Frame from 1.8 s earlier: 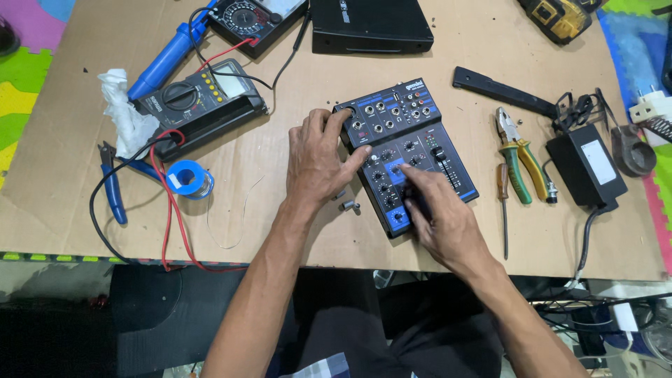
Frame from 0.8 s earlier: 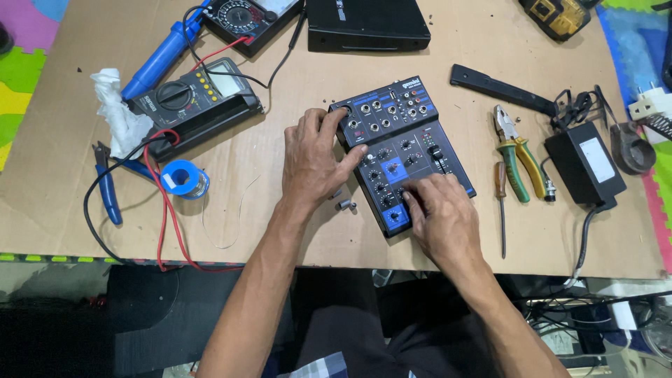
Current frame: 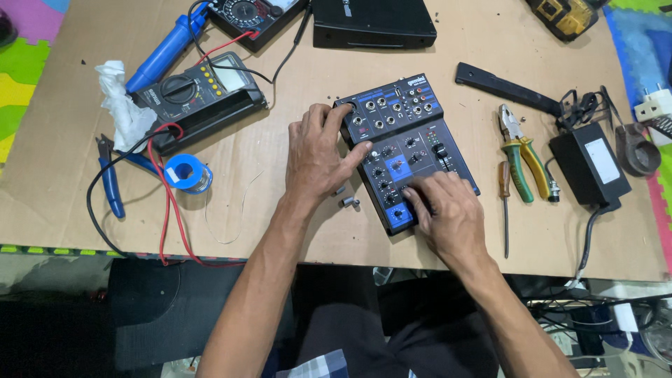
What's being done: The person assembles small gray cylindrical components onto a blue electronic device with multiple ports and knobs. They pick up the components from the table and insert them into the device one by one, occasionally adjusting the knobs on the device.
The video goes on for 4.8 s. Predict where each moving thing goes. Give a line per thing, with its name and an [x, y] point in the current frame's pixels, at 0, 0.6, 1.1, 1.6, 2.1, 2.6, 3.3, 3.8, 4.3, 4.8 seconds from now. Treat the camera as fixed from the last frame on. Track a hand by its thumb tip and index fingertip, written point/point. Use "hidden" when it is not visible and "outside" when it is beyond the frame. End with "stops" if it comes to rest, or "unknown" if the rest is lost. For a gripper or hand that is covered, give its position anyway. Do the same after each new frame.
right hand: [404, 190]/[411, 190] [415, 190]/[415, 189] [411, 189]/[417, 191] [415, 156]/[424, 155] [416, 152]/[426, 156] [415, 160]/[425, 154] [416, 209]/[417, 200] [415, 211]/[416, 201] [415, 210]/[413, 204] [412, 207]/[420, 204]

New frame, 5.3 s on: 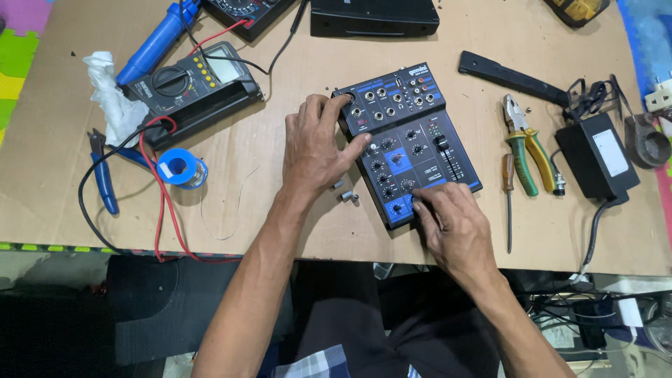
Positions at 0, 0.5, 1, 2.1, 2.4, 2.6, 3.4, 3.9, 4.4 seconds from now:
gray knob cap: hidden hidden hidden hidden [415, 181] [474, 169] [409, 125] [409, 128] [418, 123]
left hand: [366, 141]/[347, 99] [367, 139]/[348, 99] [337, 97]/[333, 88] [264, 84]/[315, 89] [293, 83]/[326, 94] [314, 89]/[338, 103] [338, 102]/[348, 117] stops
right hand: [414, 200]/[413, 193] [414, 204]/[415, 194] [414, 198]/[420, 187] [316, 177]/[323, 180] [414, 179]/[427, 174] [467, 169]/[488, 152] [412, 130]/[411, 121] [410, 133]/[411, 121] [415, 123]/[417, 114]

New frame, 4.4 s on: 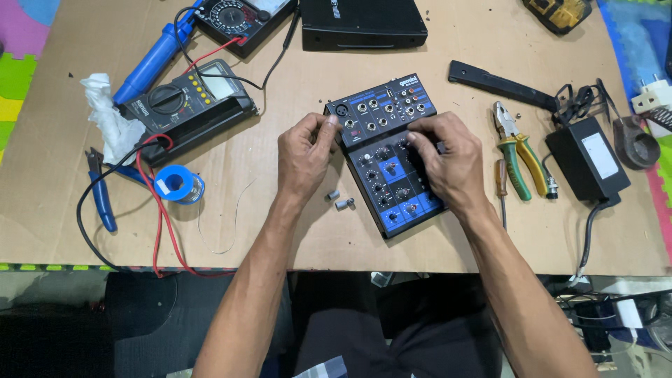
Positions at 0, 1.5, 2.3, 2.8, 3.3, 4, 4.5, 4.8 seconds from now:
gray knob cap: [333, 194] [333, 194] [333, 194] [333, 194] [333, 198] [334, 204] [343, 213] hidden
gray knob cap: [341, 205] [341, 205] [341, 205] [341, 205] [341, 205] [341, 206] [348, 213] [366, 202]
dark gray knob cap: [351, 203] [351, 203] [351, 203] [362, 191] [386, 216] hidden hidden hidden
gray knob cap: [410, 133] [433, 197] stops
left hand: [333, 120]/[341, 130] [334, 121]/[341, 129] [283, 96]/[320, 110] [285, 102]/[315, 113] [335, 208]/[339, 201] [333, 209]/[338, 187] [343, 218]/[342, 205] [344, 214]/[346, 205]
right hand: [407, 134]/[408, 125] [430, 196]/[436, 190] [350, 208]/[351, 192] [361, 196]/[361, 191] [387, 221]/[391, 214] [349, 206]/[351, 203] [344, 218]/[346, 208] [341, 212]/[343, 210]

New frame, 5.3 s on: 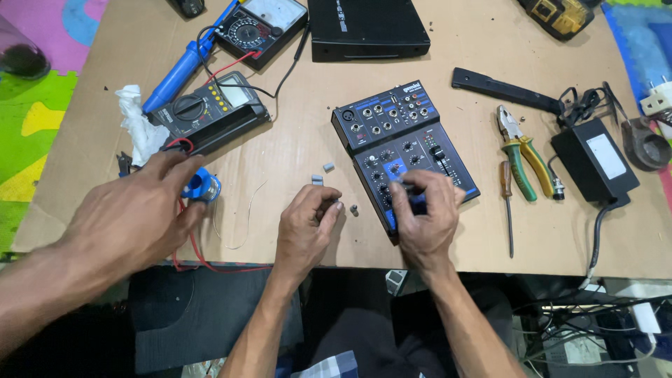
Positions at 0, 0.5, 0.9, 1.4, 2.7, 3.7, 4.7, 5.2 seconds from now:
gray knob cap: [400, 183] [383, 173] [379, 172] stops
left hand: [338, 204]/[340, 195] [342, 203]/[342, 195] [343, 204]/[343, 195] [341, 203]/[342, 194] [341, 204]/[342, 194] [307, 191]/[307, 181] [311, 188]/[316, 175] [310, 188]/[315, 177]
right hand: [391, 184]/[400, 182] [379, 173]/[388, 172] [376, 176]/[387, 174] [372, 177]/[379, 173] [380, 179]/[373, 170] [377, 178]/[377, 172] [378, 173]/[382, 175] [376, 180]/[387, 173]

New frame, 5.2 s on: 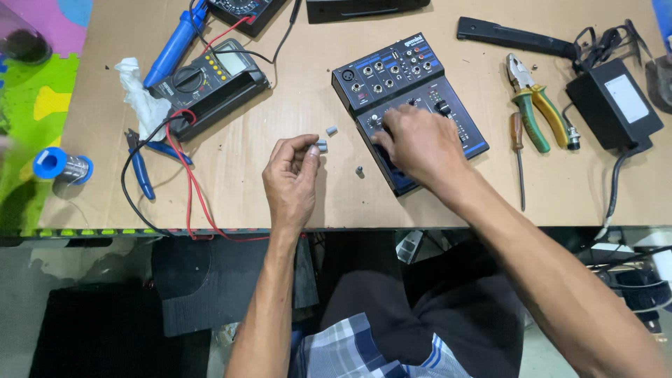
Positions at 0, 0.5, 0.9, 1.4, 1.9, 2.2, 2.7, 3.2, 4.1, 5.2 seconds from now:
gray knob cap: [332, 130] [332, 130] [332, 130] [332, 130] [332, 130] [332, 130] [332, 130] [332, 132] [394, 133] [395, 142]
right hand: [380, 137]/[390, 130] [383, 137]/[377, 127] [382, 139]/[375, 134] [381, 137]/[389, 139] [374, 137]/[379, 122] [379, 138]/[380, 132] [381, 137]/[389, 135] [333, 140]/[336, 129] [400, 138]/[395, 131] [401, 150]/[390, 137]

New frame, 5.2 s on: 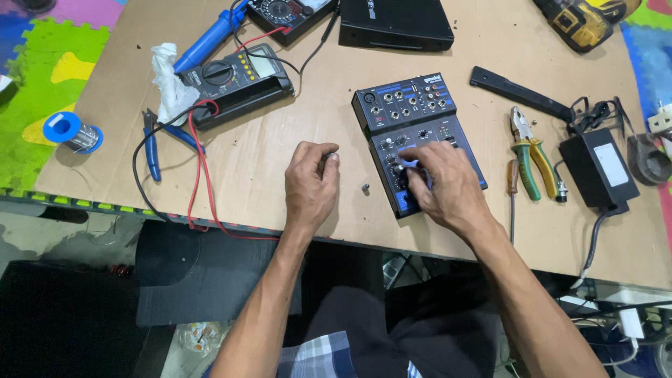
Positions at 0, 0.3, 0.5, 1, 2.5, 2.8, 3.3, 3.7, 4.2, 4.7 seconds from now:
dark gray knob cap: [365, 188] [365, 188] [365, 188] [361, 191] [417, 175] [421, 177] [450, 178] [440, 135] [421, 163] [413, 195]
gray knob cap: [332, 155] [332, 155] [332, 155] [332, 155] [338, 165] [332, 158] [333, 152] [388, 125] [402, 157] [386, 175]
left hand: [332, 156]/[338, 149] [332, 156]/[337, 148] [329, 155]/[335, 146] [321, 154]/[326, 144] [354, 163]/[356, 144] [336, 164]/[335, 148] [342, 149]/[340, 148] [389, 118]/[391, 115] [405, 158]/[410, 144] [386, 179]/[391, 166]
right hand: [409, 173]/[402, 159] [398, 171]/[403, 169] [393, 174]/[402, 172] [362, 191]/[370, 181] [411, 178]/[416, 170] [419, 179]/[420, 171] [450, 181]/[456, 170] [442, 139]/[443, 128] [424, 166]/[428, 150] [414, 196]/[417, 186]

